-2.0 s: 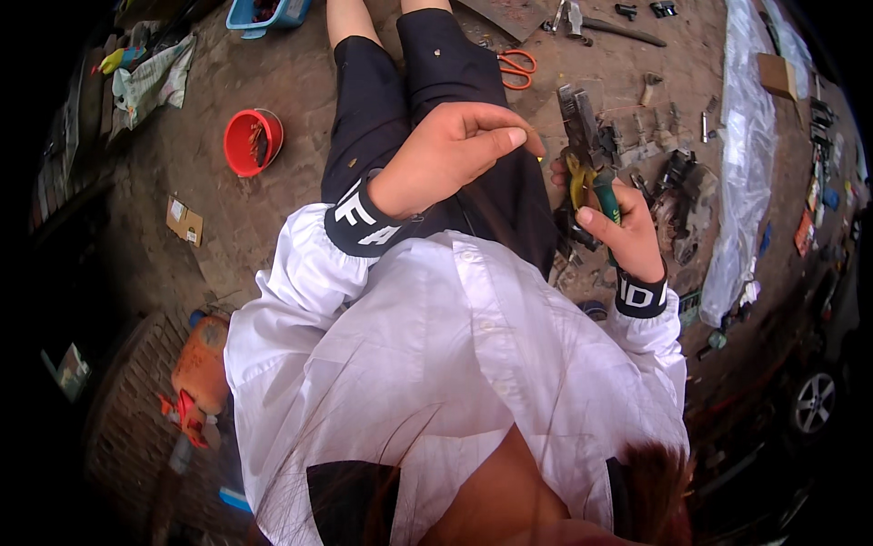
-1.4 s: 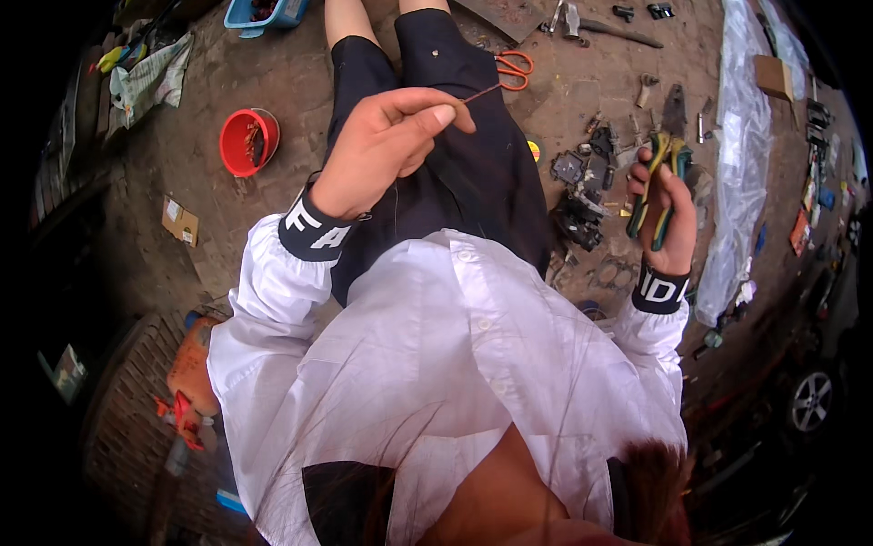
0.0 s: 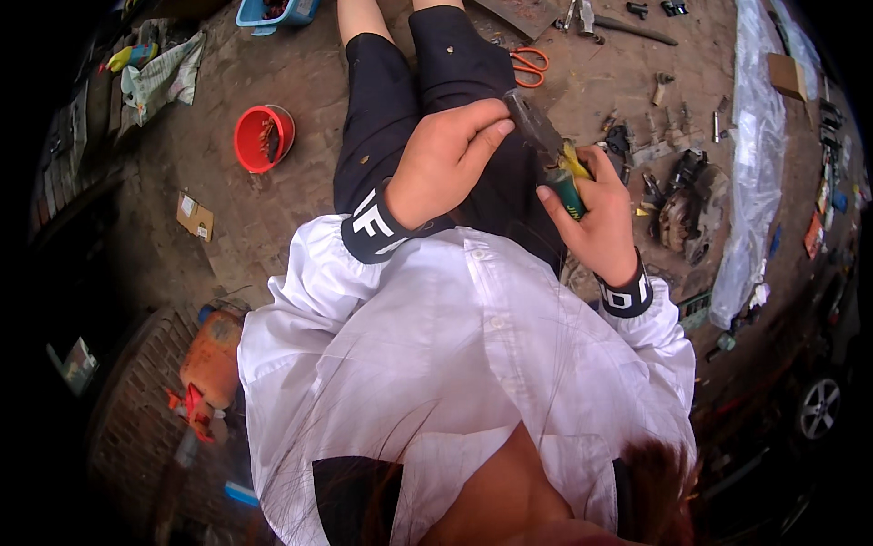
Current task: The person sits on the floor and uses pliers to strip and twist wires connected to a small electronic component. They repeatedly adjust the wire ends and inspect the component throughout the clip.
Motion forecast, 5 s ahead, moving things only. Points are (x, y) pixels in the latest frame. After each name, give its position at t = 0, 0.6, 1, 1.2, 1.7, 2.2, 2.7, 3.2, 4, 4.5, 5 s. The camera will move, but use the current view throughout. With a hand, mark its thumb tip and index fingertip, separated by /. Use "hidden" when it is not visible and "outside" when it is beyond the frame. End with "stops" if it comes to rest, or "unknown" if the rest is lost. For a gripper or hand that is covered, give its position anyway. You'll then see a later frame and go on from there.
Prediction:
green and yellow pliers: (555, 161) (549, 170) (594, 171) (594, 167) (571, 165) (615, 115) (615, 114) (598, 123) (692, 146) (631, 114) (642, 116)
thin copper wire: (510, 117) (518, 133) (524, 144) (521, 142) (515, 141) (528, 130) (548, 135) (525, 114) (448, 105) (538, 137) (560, 136)
left hand: (507, 129)/(507, 119) (497, 144)/(505, 136) (498, 158)/(519, 166) (498, 149)/(517, 154) (494, 153)/(510, 180) (488, 151)/(508, 174) (535, 148)/(551, 159) (509, 125)/(527, 145) (424, 129)/(441, 130) (496, 146)/(519, 128) (516, 156)/(533, 150)
right hand: (546, 195)/(559, 184) (540, 210)/(555, 196) (579, 217)/(598, 224) (578, 215)/(598, 225) (555, 213)/(575, 213) (583, 135)/(569, 130) (564, 124)/(559, 122) (570, 156)/(565, 160) (682, 138)/(665, 136) (572, 154)/(569, 136) (582, 137)/(577, 123)

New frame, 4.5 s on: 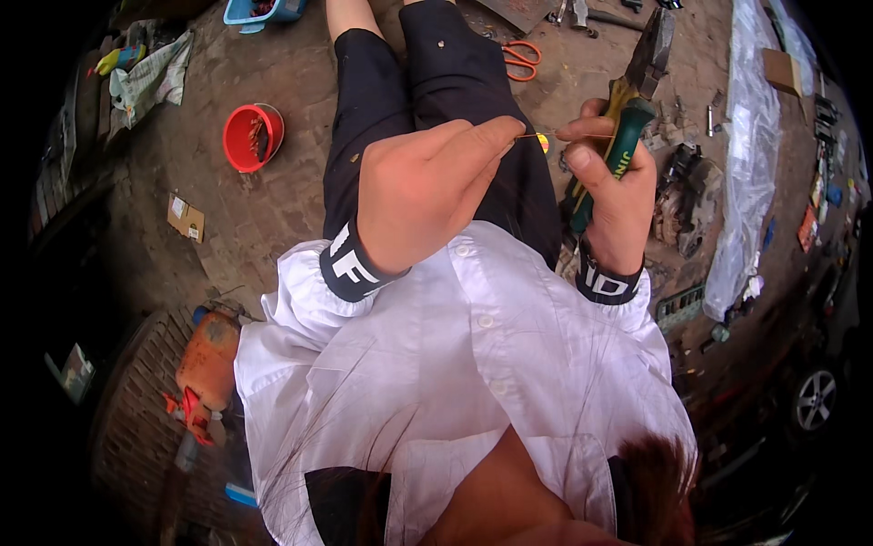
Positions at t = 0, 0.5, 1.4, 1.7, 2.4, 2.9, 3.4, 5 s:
green and yellow pliers: (628, 112) (639, 114) (619, 116) (626, 118) (639, 116) (627, 115) (638, 118) (653, 146)
thin copper wire: (532, 135) (555, 134) (535, 143) (541, 141) (586, 131) (568, 130) (560, 143) (495, 105)
left hand: (489, 145)/(513, 127) (510, 156)/(527, 149) (509, 153)/(525, 134) (506, 150)/(525, 131) (547, 155)/(557, 167) (542, 156)/(552, 156) (536, 159)/(544, 155) (473, 121)/(484, 116)
right hand: (567, 152)/(564, 134) (578, 135)/(572, 120) (566, 145)/(557, 125) (574, 146)/(568, 129) (586, 132)/(576, 121) (563, 145)/(558, 133) (579, 147)/(577, 119) (623, 169)/(612, 167)

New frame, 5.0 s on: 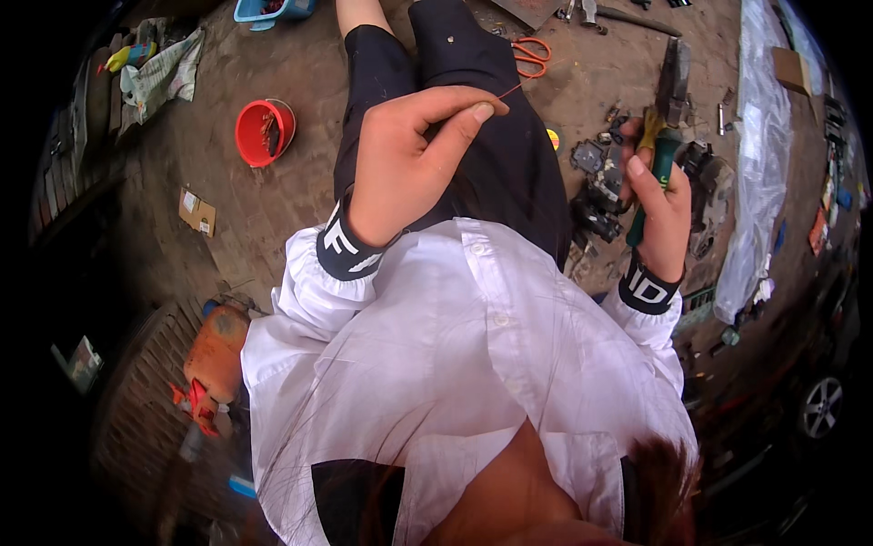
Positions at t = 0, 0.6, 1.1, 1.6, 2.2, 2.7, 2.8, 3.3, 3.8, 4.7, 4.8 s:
green and yellow pliers: (662, 139) (645, 114) (640, 115) (641, 111) (691, 112) (601, 159) (585, 162) (611, 144) (620, 104) (631, 107) (598, 130)
thin copper wire: (502, 96) (514, 137) (511, 143) (510, 147) (575, 130) (553, 92) (558, 95) (554, 114) (560, 110) (518, 80) (519, 76)
left hand: (480, 110)/(491, 106) (321, 64)/outside unknown
right hand: (632, 163)/(620, 160) (604, 123)/(591, 119) (608, 124)/(601, 124) (607, 125)/(598, 123) (656, 105)/(635, 104) (569, 205)/(567, 202) (555, 212)/(556, 205) (606, 165)/(591, 158) (597, 123)/(576, 114) (596, 126)/(581, 116) (565, 159)/(555, 151)

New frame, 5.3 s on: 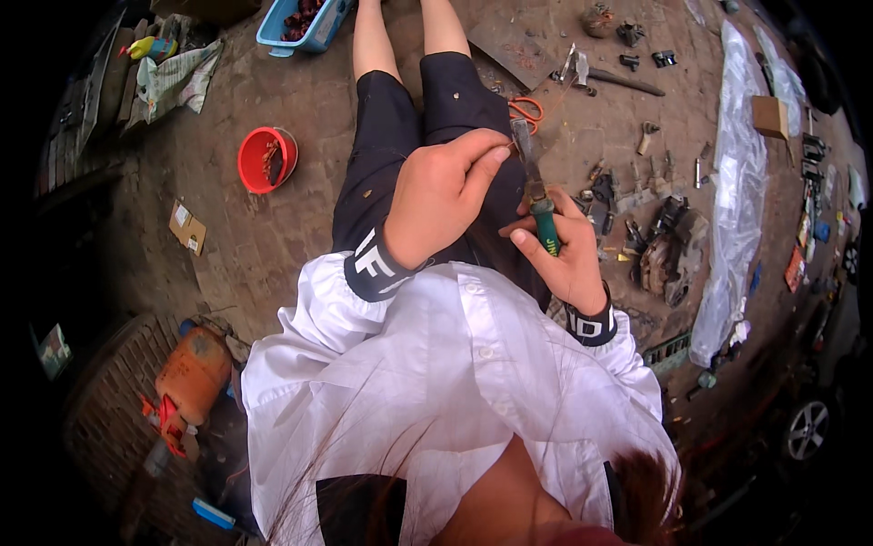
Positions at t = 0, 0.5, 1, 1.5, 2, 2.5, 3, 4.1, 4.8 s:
green and yellow pliers: (539, 202) (601, 187) (511, 194) (541, 199) (608, 171) (611, 133) (615, 145) (675, 182) (621, 152)
thin copper wire: (514, 142) (509, 136) (504, 149) (500, 162) (489, 114) (528, 160) (496, 128) (455, 143) (492, 205)
left hand: (496, 153)/(500, 148) (488, 150)/(498, 151) (467, 168)/(473, 159) (471, 172)/(483, 177) (460, 136)/(480, 143) (492, 177)/(511, 180) (478, 158)/(493, 167) (420, 171)/(434, 178) (307, 133)/(298, 19)
right hand: (519, 235)/(517, 227) (571, 216)/(571, 214) (502, 237)/(517, 217) (539, 246)/(532, 246) (590, 190)/(576, 178) (570, 142)/(558, 138) (585, 163)/(575, 150) (661, 188)/(649, 188) (589, 159)/(582, 155)

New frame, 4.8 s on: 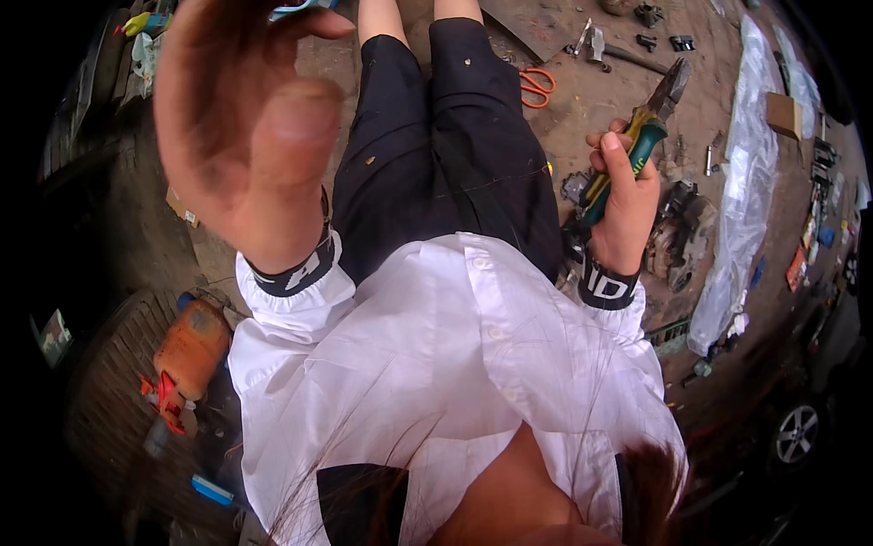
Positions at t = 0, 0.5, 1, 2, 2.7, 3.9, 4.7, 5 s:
green and yellow pliers: (641, 131) (632, 126) (634, 126) (572, 169) (605, 160) (662, 152) (615, 92) (632, 114)
thin copper wire: (502, 177) (481, 201) (484, 196) (538, 104) (503, 133) (516, 124) (506, 181) (354, 2)
right hand: (608, 135)/(600, 130) (607, 132)/(598, 128) (606, 131)/(599, 126) (545, 206)/(547, 209) (600, 188)/(584, 187) (639, 156)/(623, 145) (579, 109)/(570, 107) (599, 125)/(590, 115)

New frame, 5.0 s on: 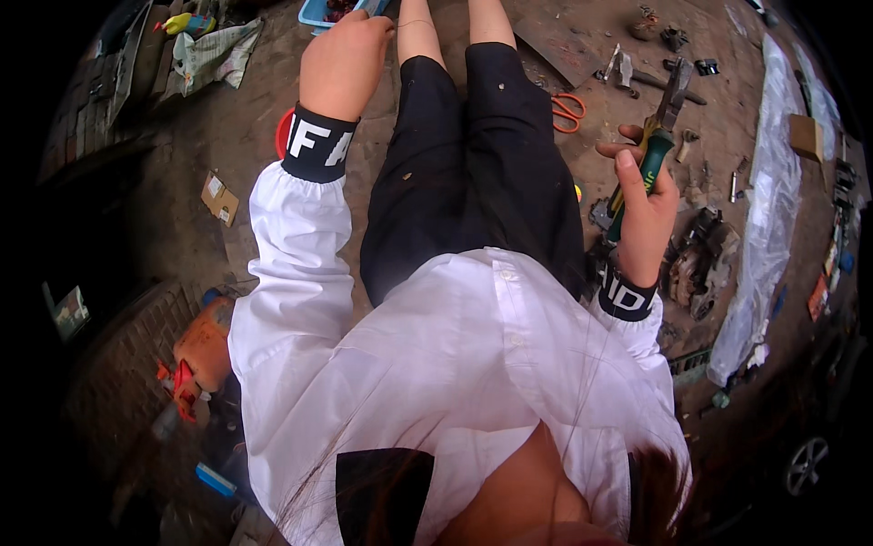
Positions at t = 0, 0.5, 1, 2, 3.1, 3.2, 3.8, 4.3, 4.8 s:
green and yellow pliers: (653, 142) (587, 187) (579, 196) (576, 208) (640, 165) (635, 161) (652, 161) (637, 148) (650, 152)
thin copper wire: (402, 25) (541, 94) (550, 135) (551, 165) (597, 174) (608, 175) (615, 171) (585, 177) (591, 180)
left hand: (391, 38)/(387, 30) (523, 110)/(538, 116) (534, 142)/(540, 150) (541, 167)/(546, 183) (556, 190)/(565, 196) (562, 193)/(571, 207) (564, 187)/(572, 217) (573, 185)/(586, 195) (562, 194)/(578, 207)
right hand: (623, 152)/(615, 143) (563, 222)/(576, 220) (560, 226)/(574, 230) (561, 252)/(575, 258) (607, 187)/(602, 171) (592, 185)/(590, 166) (614, 180)/(606, 173) (594, 171)/(592, 167) (619, 163)/(617, 157)

